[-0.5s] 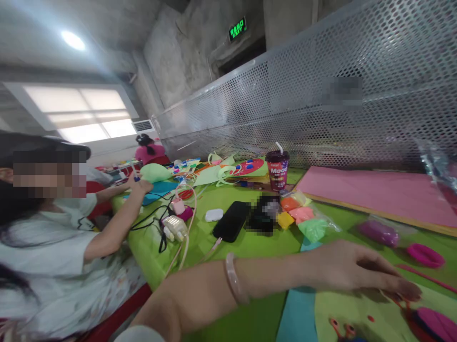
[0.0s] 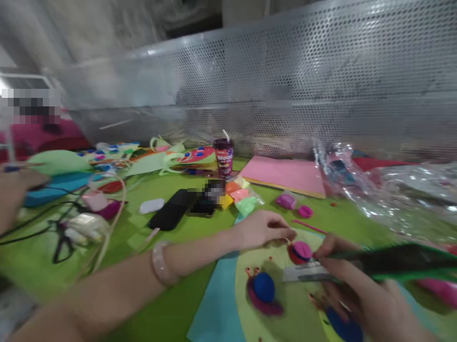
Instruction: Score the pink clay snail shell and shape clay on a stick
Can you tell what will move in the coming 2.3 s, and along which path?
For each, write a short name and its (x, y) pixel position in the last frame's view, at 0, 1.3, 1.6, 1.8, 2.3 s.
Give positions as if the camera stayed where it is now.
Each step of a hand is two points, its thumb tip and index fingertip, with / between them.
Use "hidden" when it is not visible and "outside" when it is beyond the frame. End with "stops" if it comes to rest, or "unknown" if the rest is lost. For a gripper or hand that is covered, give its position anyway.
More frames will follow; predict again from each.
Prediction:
green and black utility knife: hidden (390, 295) (385, 294) (384, 300) (381, 317)

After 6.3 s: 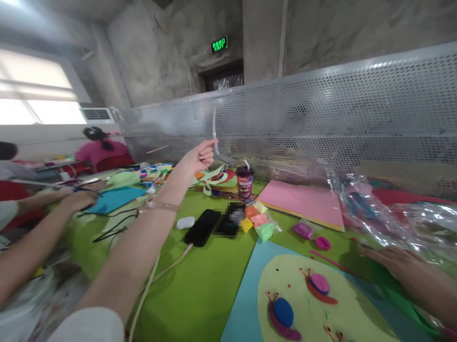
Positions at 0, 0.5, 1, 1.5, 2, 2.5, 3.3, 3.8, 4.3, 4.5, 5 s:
green and black utility knife: (387, 281) (401, 287) (408, 284) stops
thin translucent stick: (215, 133) (265, 167) (298, 220) (296, 230) (298, 236) (300, 238) stops
left hand: (214, 142)/(215, 143) (270, 182)/(266, 185) (309, 239)/(301, 239) (316, 245)/(308, 246) (310, 237)/(296, 242) (312, 239)/(296, 244) stops
right hand: (391, 264)/(356, 253) (383, 260)/(358, 252) (368, 271)/(361, 256) (385, 273)/(374, 258) (364, 286)/(348, 264) (371, 287)/(354, 257) (362, 267)/(366, 262) (371, 293)/(344, 262) (369, 296)/(341, 262) (367, 292)/(343, 256) (376, 293)/(347, 260)

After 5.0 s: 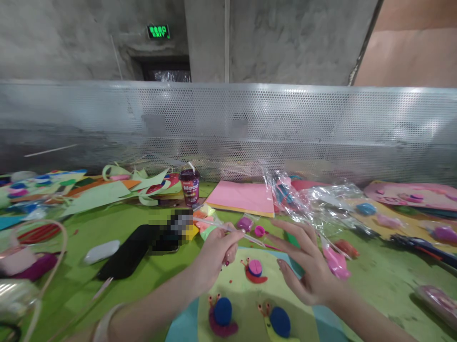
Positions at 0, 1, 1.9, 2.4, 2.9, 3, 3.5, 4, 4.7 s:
thin translucent stick: (234, 233) (233, 233) (234, 234) (234, 235) (234, 235) (235, 235) (234, 236) (228, 230) (182, 202)
left hand: (244, 231)/(232, 240) (244, 233)/(233, 241) (245, 234)/(234, 243) (245, 234)/(233, 244) (243, 235)/(233, 244) (244, 236)/(233, 246) (245, 235)/(235, 244) (245, 234)/(235, 242) (182, 192)/(175, 203)
right hand: (283, 259)/(265, 240) (278, 260)/(261, 244) (279, 254)/(261, 242) (280, 259)/(264, 245) (279, 247)/(271, 234) (271, 250)/(266, 237) (271, 245)/(264, 247) (270, 245)/(265, 241) (276, 238)/(273, 236)

